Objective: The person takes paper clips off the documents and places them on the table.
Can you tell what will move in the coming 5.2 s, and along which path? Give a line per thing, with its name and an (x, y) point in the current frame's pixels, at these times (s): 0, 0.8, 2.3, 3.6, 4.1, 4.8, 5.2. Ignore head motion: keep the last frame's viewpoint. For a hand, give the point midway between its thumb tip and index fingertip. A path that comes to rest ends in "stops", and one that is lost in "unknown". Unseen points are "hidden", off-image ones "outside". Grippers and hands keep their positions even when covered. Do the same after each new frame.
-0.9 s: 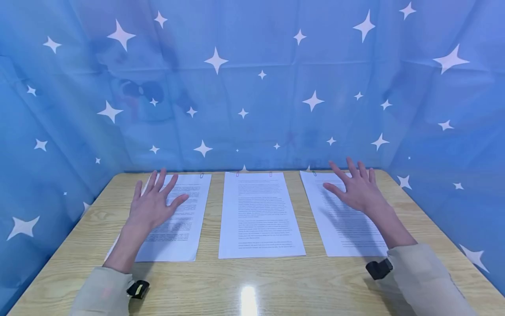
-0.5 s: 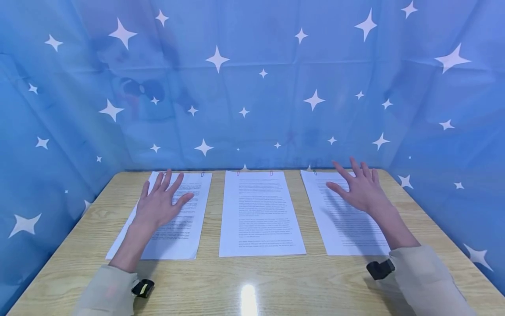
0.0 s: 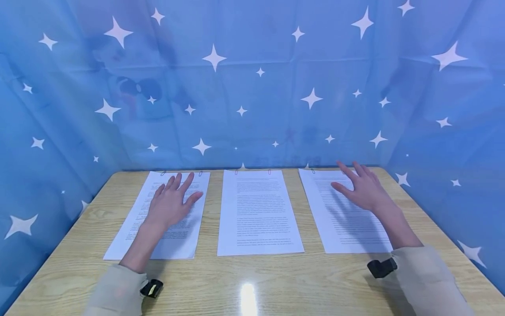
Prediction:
left hand: (201, 184) (228, 183) (285, 200) (316, 208) (318, 208) (320, 210) (318, 206)
right hand: (342, 174) (358, 178) (378, 204) (377, 208) (377, 207) (381, 205) (380, 199)

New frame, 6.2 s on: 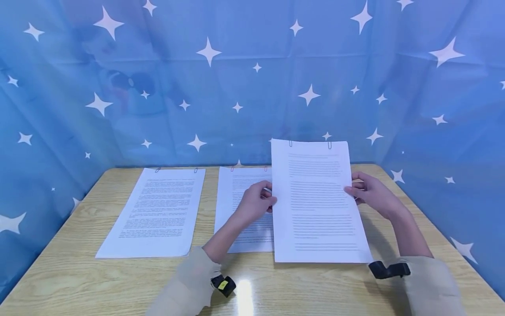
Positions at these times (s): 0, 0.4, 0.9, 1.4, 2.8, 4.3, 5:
stack of printed white pages: (316, 201) (299, 198) (280, 196) (266, 201) (262, 210) (259, 217) (265, 215)
green paper clip: (290, 143) (278, 138) (259, 133) (244, 138) (236, 152) (229, 163) (215, 156)
green paper clip: (329, 145) (317, 142) (303, 135) (293, 139) (287, 148) (285, 155) (289, 151)
left hand: (283, 196) (266, 193) (246, 195) (230, 203) (232, 163) (233, 158) (219, 152)
right hand: (351, 185) (338, 184) (323, 183) (309, 192) (302, 196) (298, 198) (304, 195)

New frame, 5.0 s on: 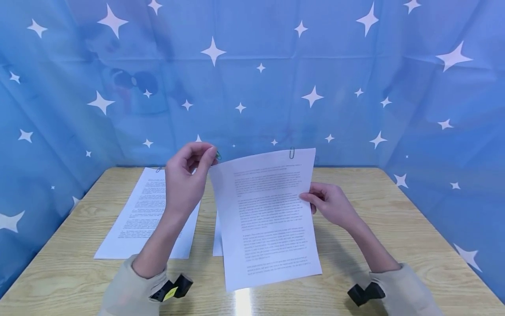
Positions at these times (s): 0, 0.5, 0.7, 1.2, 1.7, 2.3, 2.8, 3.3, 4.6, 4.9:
green paper clip: (218, 156) (212, 162) (209, 168) (201, 181) (198, 193) (205, 209) (208, 221) (209, 232) stops
left hand: (222, 152) (216, 156) (213, 162) (206, 175) (203, 190) (208, 206) (213, 219) (214, 228) (214, 224) (214, 212)

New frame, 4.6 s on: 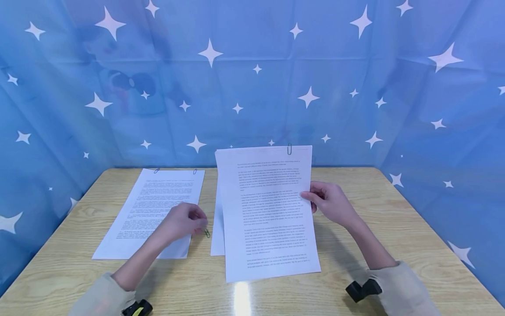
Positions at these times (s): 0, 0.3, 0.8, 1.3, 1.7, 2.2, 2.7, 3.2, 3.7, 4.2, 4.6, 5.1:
stack of printed white pages: (267, 212) (267, 212) (266, 212) (266, 212) (265, 212) (265, 213) (263, 215) stops
green paper clip: (289, 149) (290, 150) (289, 151) (289, 151) (288, 152) (286, 152) (283, 154) (279, 158) (278, 163) stops
left hand: (212, 223) (211, 211) (213, 196) (222, 181) (232, 172) (248, 164) (267, 161) (280, 158) (283, 163) (286, 166) (284, 161) (282, 163)

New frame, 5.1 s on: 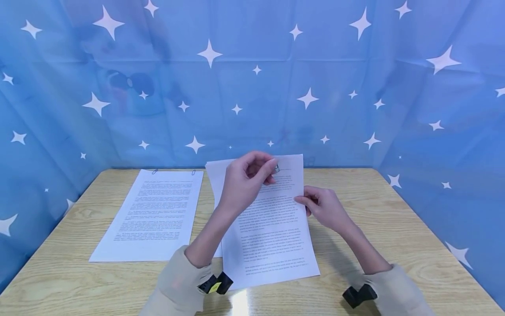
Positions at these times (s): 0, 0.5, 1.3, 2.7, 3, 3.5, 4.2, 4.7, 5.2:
green paper clip: (277, 168) (260, 169) (228, 180) (200, 214) (200, 223) (198, 235) stops
left hand: (282, 164) (266, 165) (234, 176) (205, 210) (205, 220) (203, 230) (203, 233) (203, 225) (206, 207)

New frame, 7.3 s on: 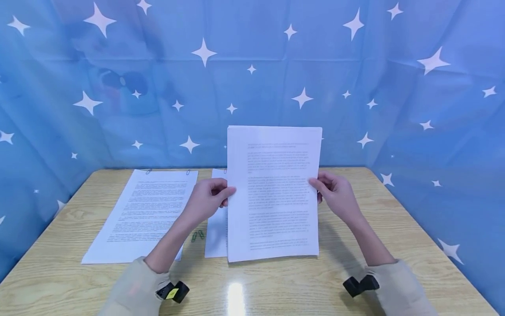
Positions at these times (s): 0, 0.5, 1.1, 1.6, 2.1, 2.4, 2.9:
stack of printed white pages: (273, 193) (282, 189) (294, 186) (314, 185) (326, 187) (330, 191) (332, 200)
left hand: (239, 194) (250, 190) (264, 186) (283, 188) (295, 194) (300, 199) (304, 202)
right hand: (316, 180) (324, 177) (336, 181) (353, 178) (366, 181) (368, 183) (367, 190)

